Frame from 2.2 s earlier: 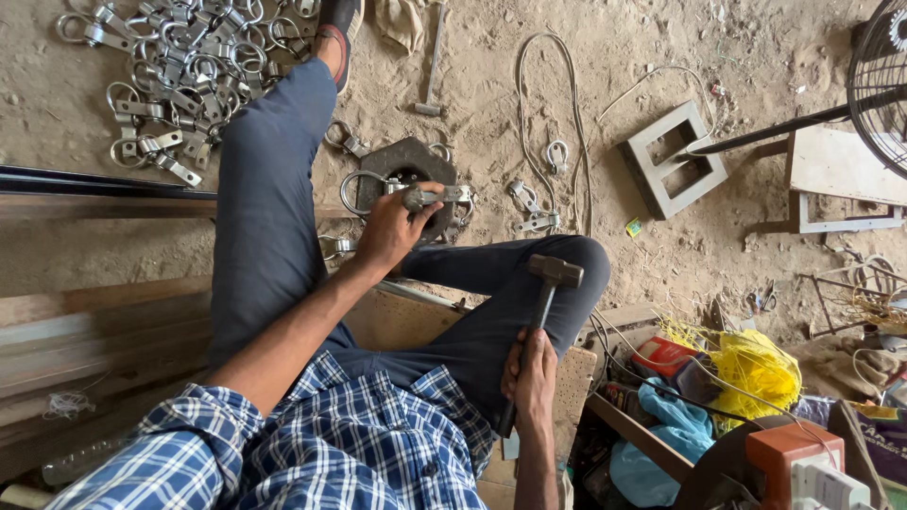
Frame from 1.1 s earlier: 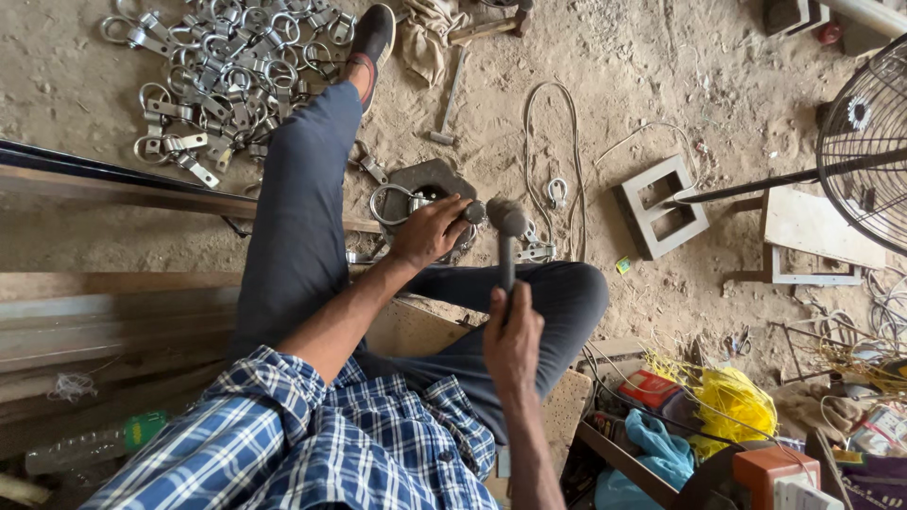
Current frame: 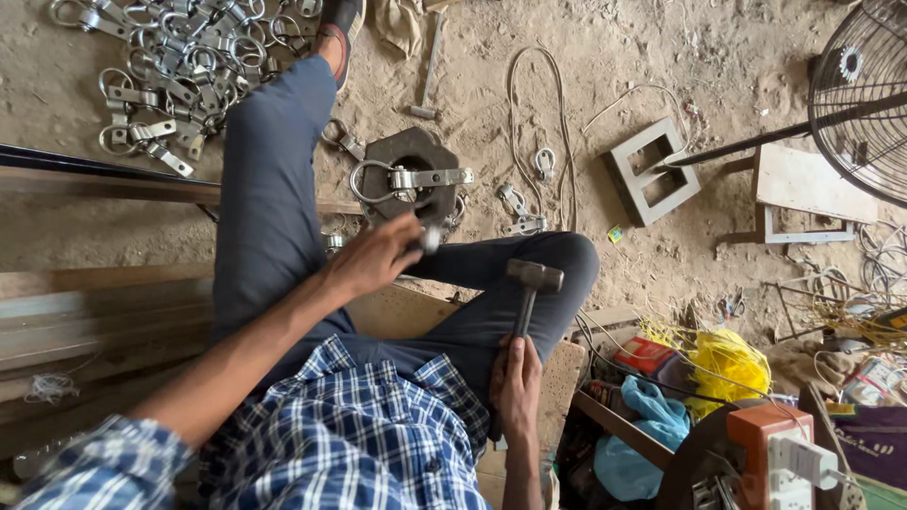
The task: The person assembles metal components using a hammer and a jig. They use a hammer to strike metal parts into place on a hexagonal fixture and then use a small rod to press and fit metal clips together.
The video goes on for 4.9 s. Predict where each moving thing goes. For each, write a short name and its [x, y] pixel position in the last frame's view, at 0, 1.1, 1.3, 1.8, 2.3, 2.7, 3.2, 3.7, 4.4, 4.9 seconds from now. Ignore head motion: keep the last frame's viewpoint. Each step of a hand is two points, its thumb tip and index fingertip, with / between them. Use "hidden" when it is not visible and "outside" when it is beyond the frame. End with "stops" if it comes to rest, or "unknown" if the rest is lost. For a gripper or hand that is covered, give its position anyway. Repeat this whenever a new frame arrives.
small steel sledge hammer: [526, 309] [530, 347] [528, 347] [517, 310] [450, 226] [617, 232] [447, 260] [458, 258] [496, 210] [522, 203]
short steel punch rod: [422, 241] [357, 367] stops
steel ring with folded clip: [394, 180] [379, 200] [380, 196] [375, 209] [378, 219] [370, 209] [383, 216] stops
flat steel strip with holes: [451, 177] [437, 186] [439, 185] [431, 185] [431, 198] [426, 185] [439, 189] [433, 170] [432, 178] [436, 179]
left hand: [417, 257]/[419, 242] [351, 189]/[353, 192] [353, 185]/[353, 188] [349, 194]/[349, 205] [348, 196]/[346, 205] [341, 193]/[342, 205] [346, 197]/[357, 220] [390, 243]/[383, 231] [380, 245]/[375, 236] [378, 244]/[378, 234]
right hand: [520, 337]/[501, 347] [526, 376]/[502, 376] [525, 376]/[502, 376] [512, 347]/[502, 350] [443, 264]/[449, 268] [530, 260]/[514, 241] [442, 290]/[448, 298] [451, 291]/[452, 304] [468, 245]/[468, 236] [510, 255]/[503, 258]

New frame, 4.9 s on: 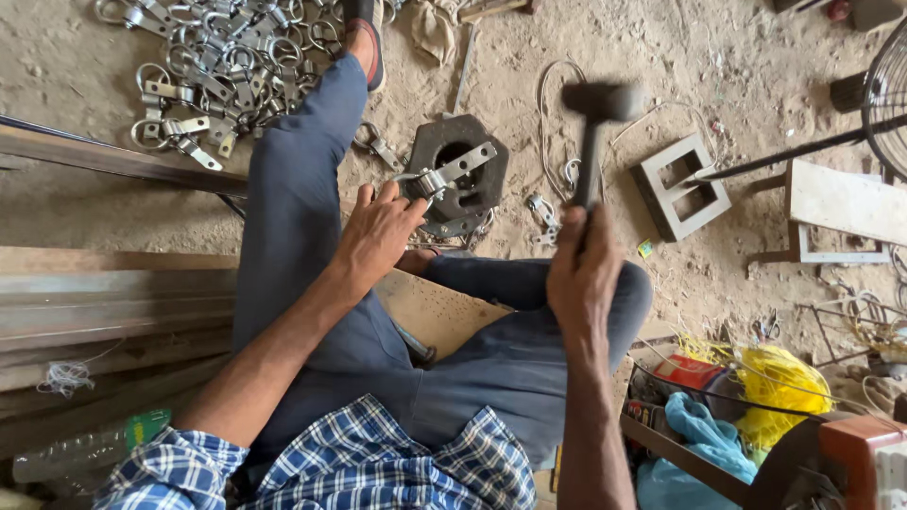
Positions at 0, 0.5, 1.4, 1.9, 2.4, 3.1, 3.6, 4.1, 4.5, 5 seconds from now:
small steel sledge hammer: [590, 153] [507, 182] [517, 183] [551, 219] [515, 159] [715, 130] [484, 205] [604, 135] [489, 186] [567, 181]
left hand: [419, 218]/[418, 209] [417, 217]/[417, 206] [417, 219]/[421, 207] [388, 181]/[399, 201] [390, 183]/[399, 203] [392, 183]/[402, 201] [392, 181]/[404, 201] [421, 216]/[418, 208] stops
right hand: [577, 210]/[565, 220] [495, 228]/[507, 232] [508, 230]/[506, 229] [544, 259]/[528, 273] [501, 212]/[502, 206] [653, 200]/[612, 202] [490, 256]/[499, 252] [576, 217]/[566, 233] [489, 234]/[496, 234] [559, 236]/[544, 251]

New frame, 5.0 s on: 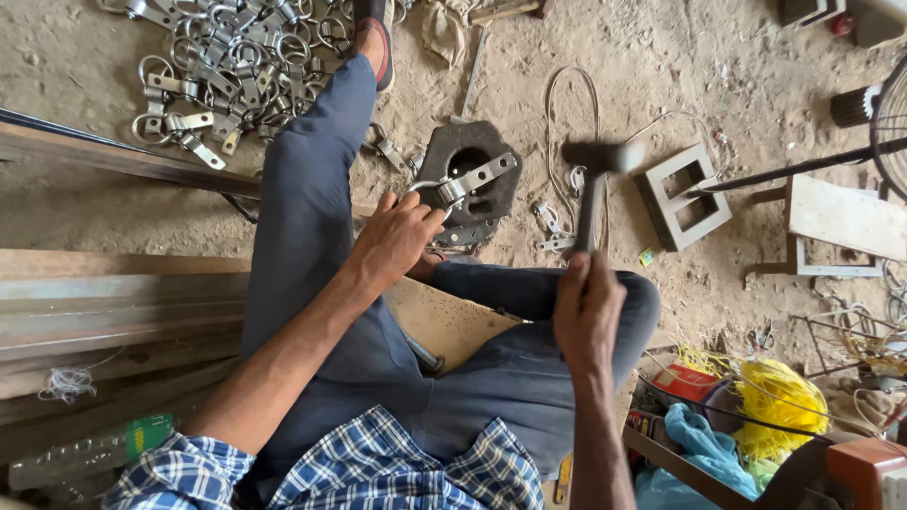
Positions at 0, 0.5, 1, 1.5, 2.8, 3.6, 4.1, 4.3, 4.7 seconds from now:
small steel sledge hammer: [592, 201] [518, 196] [562, 237] [557, 179] [494, 256] [497, 271] stops
steel ring with folded clip: [445, 193] [446, 192] [445, 194] [447, 193] [440, 176] [422, 273] [438, 267] [438, 289] [440, 289]
flat steel strip with holes: [496, 167] [486, 173] [485, 155] [491, 161] [482, 160] [492, 264] [492, 267] [487, 295] [494, 282]
left hand: [440, 233]/[436, 220] [441, 230]/[438, 219] [410, 185]/[418, 204] [410, 185]/[417, 203] [433, 193]/[434, 161] [444, 286]/[442, 262] [443, 279]/[439, 262] [439, 301]/[440, 285] [451, 298]/[444, 283]
right hand: [582, 256]/[564, 269] [510, 241]/[503, 246] [553, 279]/[532, 290] [533, 224]/[533, 222] [518, 272]/[493, 272] [498, 274]/[495, 251] [496, 271]/[498, 258] [491, 306]/[492, 287] [499, 289]/[500, 275]

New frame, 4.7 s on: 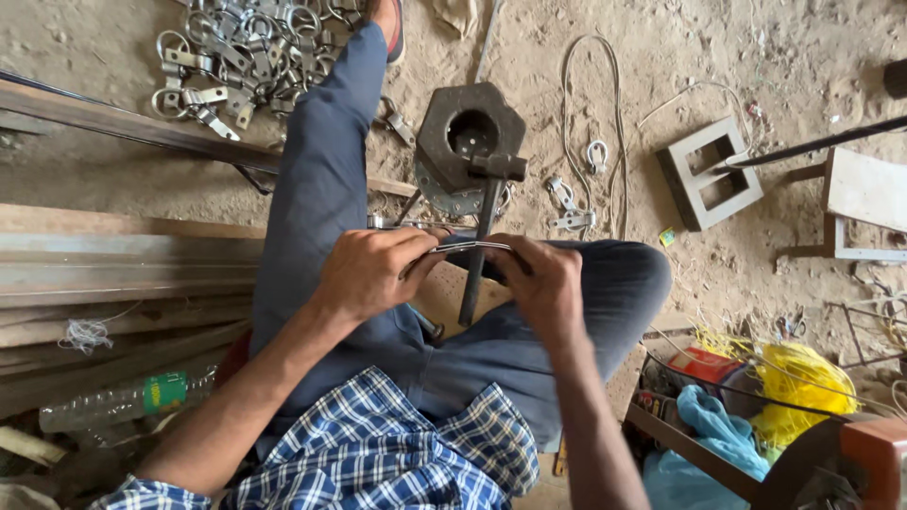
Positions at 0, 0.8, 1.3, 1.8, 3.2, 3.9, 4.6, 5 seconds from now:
small steel sledge hammer: [486, 217] [486, 217] [486, 217] [486, 217] [486, 217] [507, 227] stops
steel ring with folded clip: [432, 251] [398, 265] [387, 255] [349, 280] [453, 268] [409, 249] [408, 161] [421, 168]
flat steel strip with holes: [489, 245] [504, 258] [528, 261] [597, 262] hidden hidden hidden hidden
left hand: [444, 260]/[437, 245] [392, 215]/[415, 240] [380, 200]/[391, 247] [320, 229]/[341, 264] [469, 256]/[471, 238] [405, 236]/[408, 239] [411, 155]/[421, 149] [423, 164]/[431, 159]
right hand: [494, 253]/[495, 239] [499, 259]/[498, 250] [532, 263]/[521, 262] [588, 254]/[590, 248] [752, 407]/[780, 392] [489, 264]/[485, 253] [494, 260]/[475, 264] [518, 253]/[482, 267]

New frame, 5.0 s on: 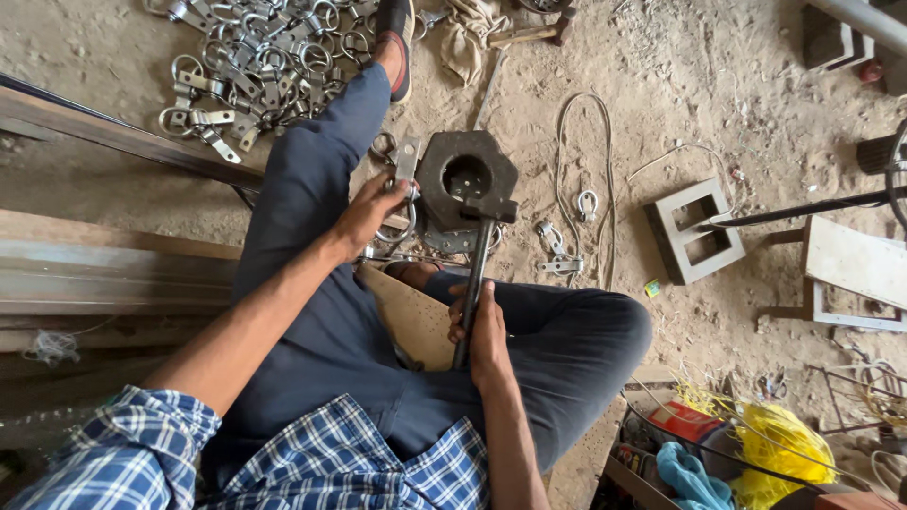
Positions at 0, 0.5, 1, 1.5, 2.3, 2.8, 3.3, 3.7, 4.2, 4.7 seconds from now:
small steel sledge hammer: [480, 255] [490, 251] [545, 237] [498, 234] [515, 232] [477, 232] [447, 213] [441, 219] [444, 224] [450, 223]
steel ring with folded clip: [402, 187] [401, 166] [411, 199] [408, 201] [403, 175] [412, 192] [412, 198] [403, 198] stops
dark hexagonal iron block: [466, 177] [470, 194] [474, 198] [464, 199] stops
left hand: [404, 183]/[414, 180] [409, 172]/[413, 161] [440, 244]/[422, 178] [437, 242]/[410, 182] [392, 201]/[391, 165] [389, 194]/[406, 172] [391, 200]/[402, 181] [394, 220]/[391, 169] [411, 218]/[397, 171] [412, 216]/[400, 172]
right hand: [491, 283]/[454, 294] [486, 281]/[461, 291] [498, 274]/[505, 276] [445, 293]/[474, 291] [492, 271]/[484, 288] [471, 274]/[478, 298] [448, 267]/[466, 267] [440, 272]/[460, 262] [441, 274]/[466, 256] [445, 273]/[468, 258]

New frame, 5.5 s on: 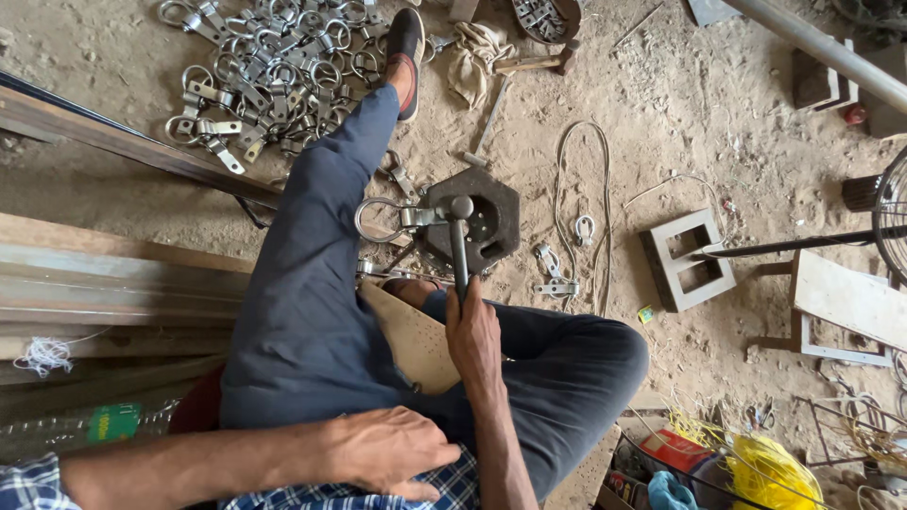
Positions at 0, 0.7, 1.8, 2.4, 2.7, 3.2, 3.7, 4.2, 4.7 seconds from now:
left hand: [431, 503]/[441, 457] [416, 495]/[447, 433] [415, 256]/[406, 198] [408, 240]/[408, 192] stops

